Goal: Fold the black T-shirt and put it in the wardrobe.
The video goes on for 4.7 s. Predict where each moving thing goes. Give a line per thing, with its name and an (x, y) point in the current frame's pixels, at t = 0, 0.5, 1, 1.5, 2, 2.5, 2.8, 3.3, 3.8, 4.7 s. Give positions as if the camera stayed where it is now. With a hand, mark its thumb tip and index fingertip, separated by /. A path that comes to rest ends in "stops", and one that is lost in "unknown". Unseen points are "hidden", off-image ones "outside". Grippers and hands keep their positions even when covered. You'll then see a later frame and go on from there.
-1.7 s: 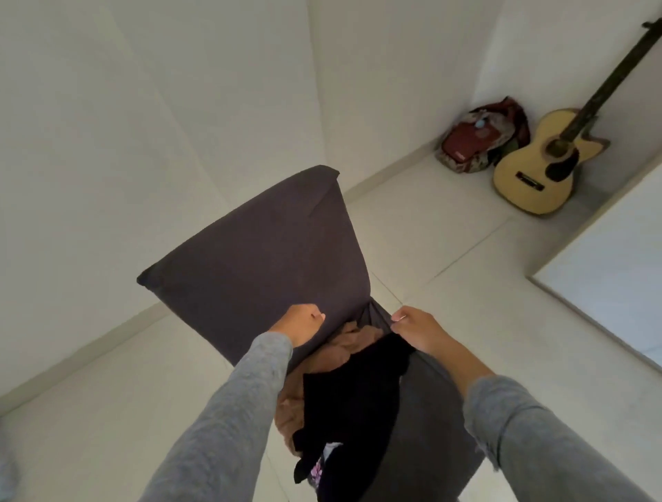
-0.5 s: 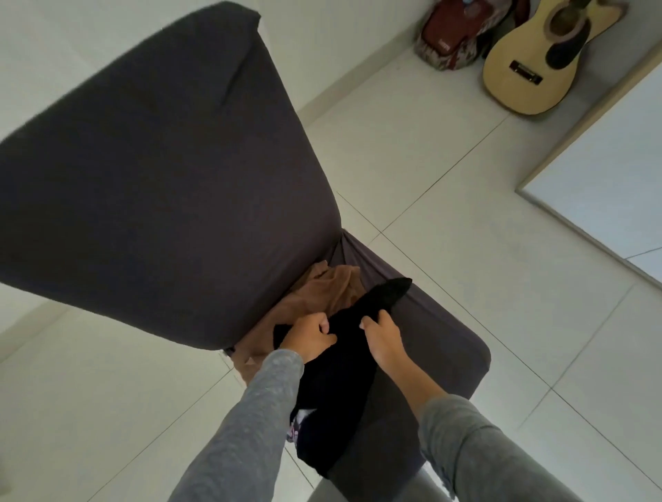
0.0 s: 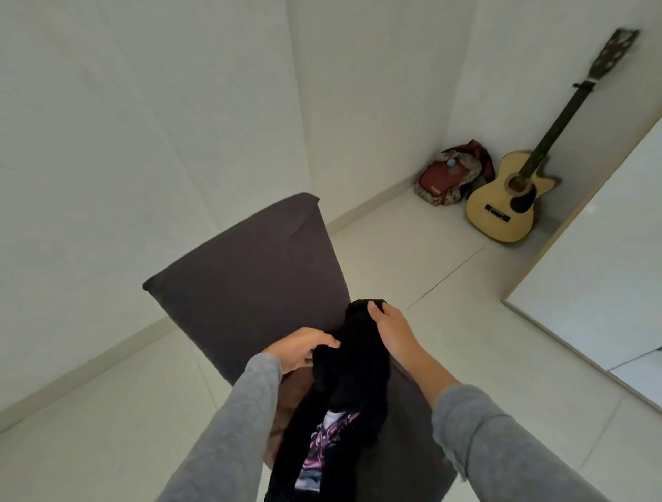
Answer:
black T-shirt with cat print: (339, 404) (319, 355) (258, 484) (220, 488) (340, 455) (495, 455) (558, 489) outside outside outside
left hand: (343, 346)/(347, 347) (304, 198)/(315, 182) outside (226, 235)/(261, 154) (333, 259)/(310, 262) (398, 228)/(428, 203) (400, 309)/(425, 323) (356, 405)/(342, 380) outside unknown
right hand: (368, 303)/(367, 325) (375, 213)/(385, 238) (331, 316)/(362, 245) (283, 266)/(281, 286) (431, 271)/(413, 258) (545, 286)/(537, 268) (573, 317)/(588, 308) (597, 329)/(611, 325) outside outside

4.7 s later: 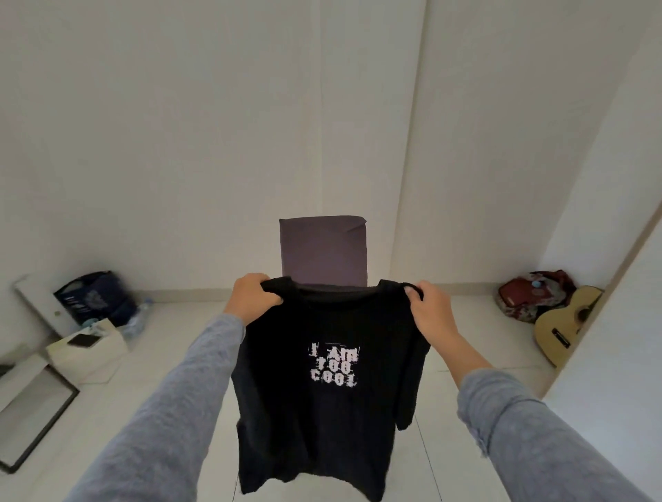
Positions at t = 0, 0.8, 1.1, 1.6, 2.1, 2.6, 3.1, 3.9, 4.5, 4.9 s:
black T-shirt with cat print: (326, 385) (352, 391) (337, 369) (336, 335) (334, 339) (335, 351) (330, 349) (291, 312) (300, 268) (324, 319)
left hand: (278, 300)/(272, 297) (290, 330)/(293, 334) (284, 330)/(288, 332) (289, 295)/(291, 300) (293, 303)/(293, 306) (299, 317)/(300, 317) (329, 323)/(328, 330) (285, 269)/(288, 264) (228, 213)/(235, 202) (230, 246)/(232, 244)
right hand: (409, 286)/(408, 296) (401, 322)/(412, 339) (399, 330)/(398, 338) (380, 286)/(380, 293) (369, 295)/(372, 299) (359, 315)/(360, 319) (320, 331)/(321, 331) (305, 285)/(306, 283) (374, 225)/(370, 224) (402, 240)/(403, 256)

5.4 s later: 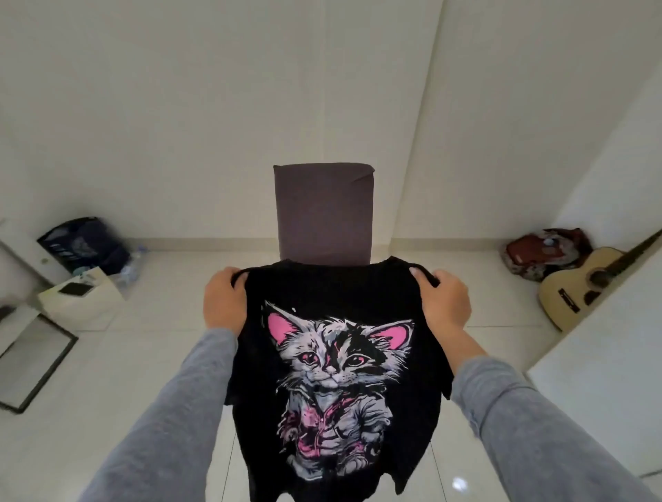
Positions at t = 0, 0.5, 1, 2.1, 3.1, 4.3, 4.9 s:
black T-shirt with cat print: (336, 383) (332, 329) (331, 300) (331, 321) (322, 332) (320, 307) (340, 318)
left hand: (241, 274)/(242, 277) (267, 277)/(270, 278) (279, 258)/(282, 260) (300, 290)/(301, 287) (274, 304)/(286, 291) (302, 259)/(306, 267) (323, 275)/(322, 276)
right hand: (417, 266)/(429, 292) (402, 272)/(401, 279) (379, 243)/(383, 248) (372, 306)/(381, 305) (310, 377)/(320, 390) (313, 393)/(303, 387) (333, 376)/(335, 383)

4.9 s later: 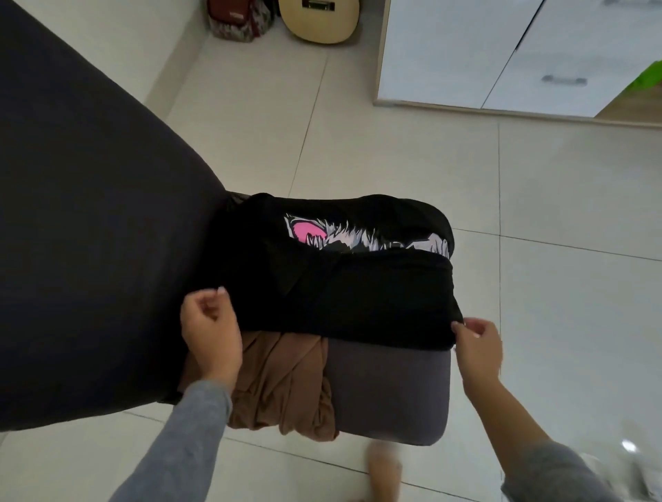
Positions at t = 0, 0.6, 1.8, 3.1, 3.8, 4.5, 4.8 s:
black T-shirt with cat print: (346, 277) (348, 261) (333, 298) (316, 285) (333, 285) (353, 271) (349, 268)
left hand: (221, 289)/(220, 291) (225, 277)/(237, 283) (222, 347)/(223, 352) (273, 221)/(269, 207) (259, 293)/(260, 294) (364, 216)/(362, 186) (369, 207)/(374, 198)
right hand: (455, 323)/(461, 321) (452, 318)/(450, 321) (460, 378)/(475, 365) (313, 221)/(311, 211) (351, 323)/(338, 297) (399, 208)/(403, 187) (398, 204)/(394, 203)

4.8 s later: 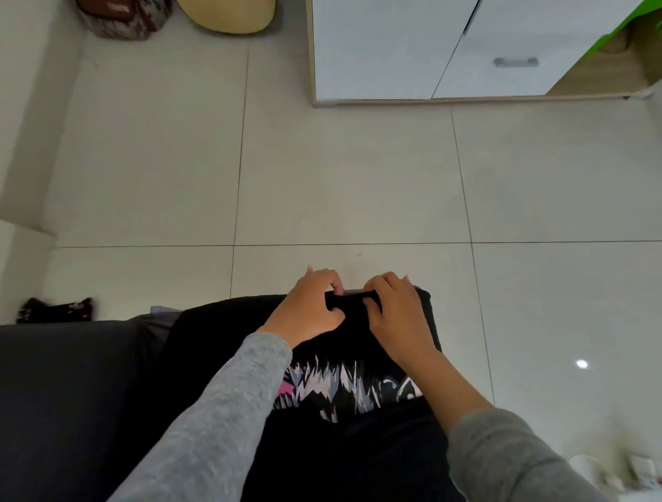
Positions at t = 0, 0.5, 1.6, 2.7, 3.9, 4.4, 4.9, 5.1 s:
black T-shirt with cat print: (326, 409) (327, 415) (332, 451) outside (291, 487) (297, 477) (294, 483) (302, 489)
left hand: (336, 309)/(340, 297) (276, 314)/(281, 300) (238, 363)/(222, 361) outside outside/(231, 501) (210, 486)/(215, 472) (205, 437)/(193, 433) (255, 459)/(256, 436)
right hand: (372, 297)/(365, 293) (425, 334)/(417, 320) (486, 351)/(482, 356) outside/(273, 495) (310, 456)/(311, 457) (306, 454)/(320, 446) (340, 456)/(346, 448) (384, 454)/(390, 434)

